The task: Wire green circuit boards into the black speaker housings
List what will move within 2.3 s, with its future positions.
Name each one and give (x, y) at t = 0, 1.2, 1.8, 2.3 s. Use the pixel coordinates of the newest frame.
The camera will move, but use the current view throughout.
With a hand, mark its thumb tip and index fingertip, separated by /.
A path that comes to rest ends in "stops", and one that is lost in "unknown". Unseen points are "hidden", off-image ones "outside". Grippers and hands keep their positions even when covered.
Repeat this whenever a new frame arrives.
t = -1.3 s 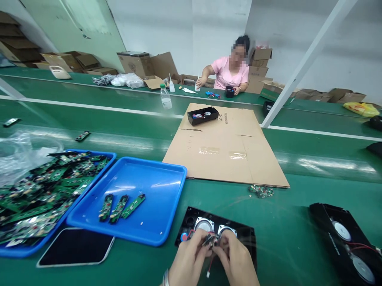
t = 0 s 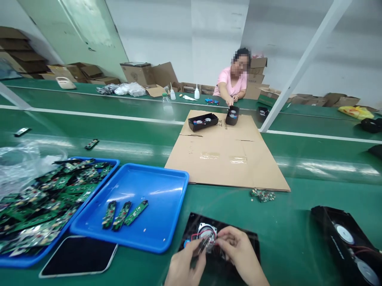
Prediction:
green circuit board: (205, 243) (209, 238) (210, 240) (221, 256)
left hand: (197, 248)/(205, 240) (207, 242)/(210, 240) (213, 245)/(210, 244) (211, 254)/(222, 248)
right hand: (216, 240)/(213, 238) (215, 238)/(215, 250) (235, 246)/(229, 232) (223, 247)/(213, 230)

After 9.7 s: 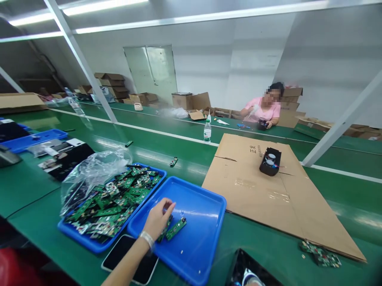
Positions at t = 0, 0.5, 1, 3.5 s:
green circuit board: (176, 229) (183, 215) (219, 263) outside
left hand: (174, 204)/(173, 208) (181, 224)/(184, 217) (217, 258)/(223, 245) outside/(256, 285)

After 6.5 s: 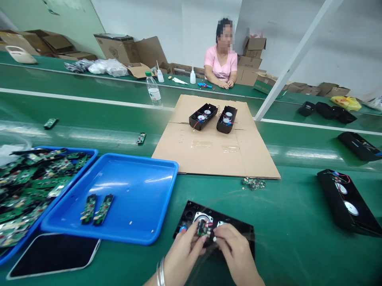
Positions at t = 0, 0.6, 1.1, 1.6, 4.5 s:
left hand: (209, 236)/(208, 231) (209, 235)/(209, 236) (211, 234)/(209, 233) (206, 236)/(216, 235) unknown

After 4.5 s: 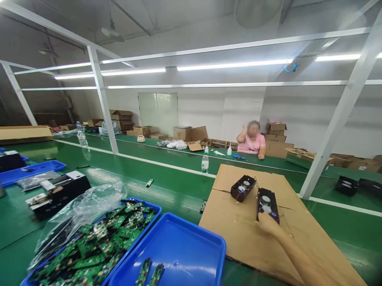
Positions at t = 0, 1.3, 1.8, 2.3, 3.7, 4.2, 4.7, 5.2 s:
green circuit board: (203, 207) (203, 204) (208, 249) hidden outside outside outside outside

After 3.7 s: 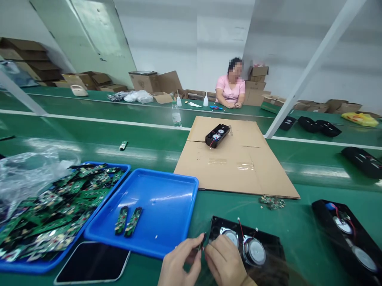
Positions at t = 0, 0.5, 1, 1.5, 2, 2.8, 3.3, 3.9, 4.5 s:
green circuit board: (202, 244) (215, 243) (227, 241) (238, 240) (238, 240) (239, 244) (238, 242) stops
right hand: (210, 250)/(204, 256) (241, 222)/(232, 220) (250, 242)/(245, 246) (248, 242)/(245, 252) (247, 243)/(246, 254) (242, 245)/(238, 242) (244, 247)/(239, 240) (255, 232)/(247, 235) unknown

